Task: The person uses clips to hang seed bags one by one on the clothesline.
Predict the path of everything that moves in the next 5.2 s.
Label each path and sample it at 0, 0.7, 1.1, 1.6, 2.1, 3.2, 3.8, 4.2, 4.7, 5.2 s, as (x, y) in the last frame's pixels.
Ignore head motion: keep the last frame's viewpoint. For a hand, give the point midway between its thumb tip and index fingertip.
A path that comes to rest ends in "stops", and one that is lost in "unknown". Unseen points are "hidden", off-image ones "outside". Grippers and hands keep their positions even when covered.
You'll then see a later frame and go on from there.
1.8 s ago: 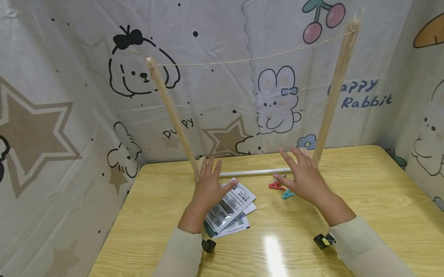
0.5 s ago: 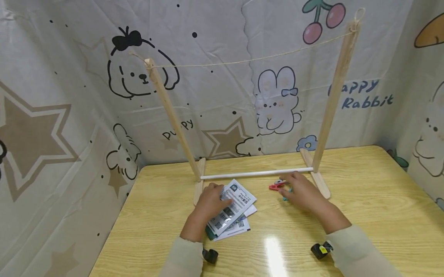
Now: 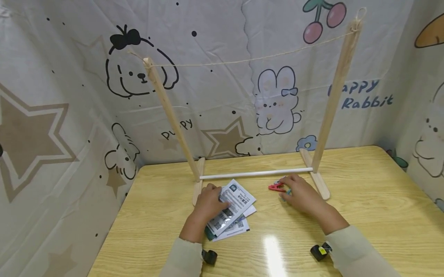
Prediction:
white seed packet with printed text: (231, 207) (231, 207) (231, 207) (231, 207) (230, 208) (230, 207) (229, 205) (229, 202) (229, 199) (229, 195)
left hand: (226, 194) (225, 194) (225, 194) (225, 194) (223, 194) (221, 191) (221, 187) (221, 186) (221, 185) (219, 183)

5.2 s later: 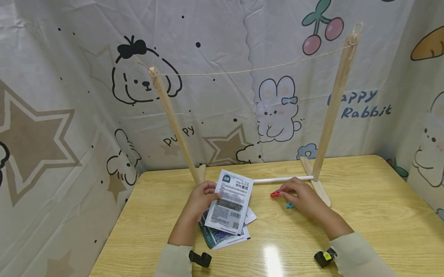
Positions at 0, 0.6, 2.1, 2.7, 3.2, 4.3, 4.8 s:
white seed packet with printed text: (230, 202) (227, 196) (221, 184) (218, 179) (217, 175) (213, 168) (211, 164)
red plastic clothespin: (277, 194) (277, 191) (279, 190) (278, 190) (279, 189) (280, 184) (281, 180)
left hand: (220, 189) (217, 185) (207, 177) (204, 174) (202, 169) (198, 163) (197, 159)
right hand: (277, 192) (277, 191) (278, 186) (277, 186) (279, 185) (280, 179) (280, 178)

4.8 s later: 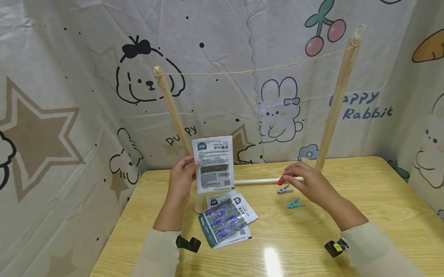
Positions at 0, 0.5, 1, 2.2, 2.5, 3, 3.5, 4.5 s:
white seed packet with printed text: (214, 164) (213, 161) (213, 159) (211, 151) (209, 148) (209, 143) (210, 139) (205, 129)
red plastic clothespin: (282, 180) (283, 177) (284, 174) (286, 165) (286, 163) (284, 159) (284, 154) (282, 146)
left hand: (199, 159) (198, 156) (197, 153) (194, 146) (192, 143) (191, 140) (191, 134) (187, 125)
right hand: (282, 178) (283, 175) (284, 172) (287, 164) (286, 162) (285, 158) (285, 154) (283, 146)

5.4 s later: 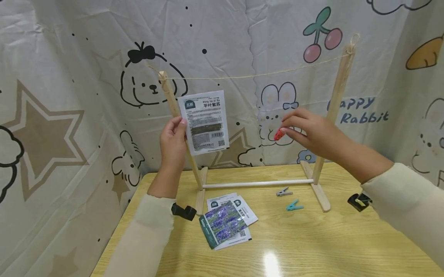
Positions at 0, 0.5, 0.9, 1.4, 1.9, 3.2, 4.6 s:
red plastic clothespin: (279, 135) (279, 125) (277, 119) (271, 113) (264, 107) (241, 82) (217, 64)
right hand: (281, 132) (281, 123) (280, 118) (273, 113) (265, 106) (243, 80) (217, 58)

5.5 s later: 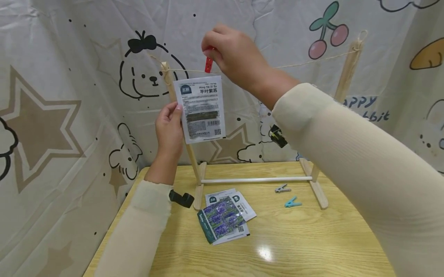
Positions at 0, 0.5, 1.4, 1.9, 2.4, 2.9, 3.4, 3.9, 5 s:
red plastic clothespin: (210, 62) (204, 66) (199, 71) (199, 72) (198, 74) stops
left hand: (182, 104) (183, 104) (182, 102) (182, 101) (182, 102) (183, 105) (185, 107) (183, 110) (185, 116)
right hand: (205, 55) (200, 59) (194, 63) (193, 66) (193, 68) (194, 71) (193, 74) (199, 70) (220, 78)

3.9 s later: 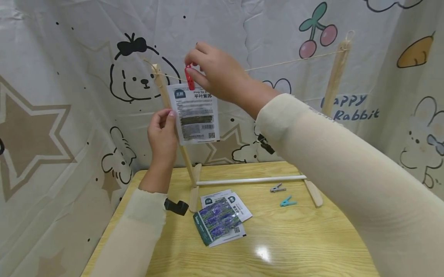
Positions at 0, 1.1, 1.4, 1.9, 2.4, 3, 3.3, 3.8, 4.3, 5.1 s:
left hand: (174, 112) (177, 118) (179, 119) (183, 123) (187, 128) (191, 134) (193, 135) (194, 138) (197, 141) (200, 145)
right hand: (189, 72) (210, 79) (215, 82) (225, 88) (231, 95) (234, 106) (235, 111) (238, 117) (241, 122) (250, 132)

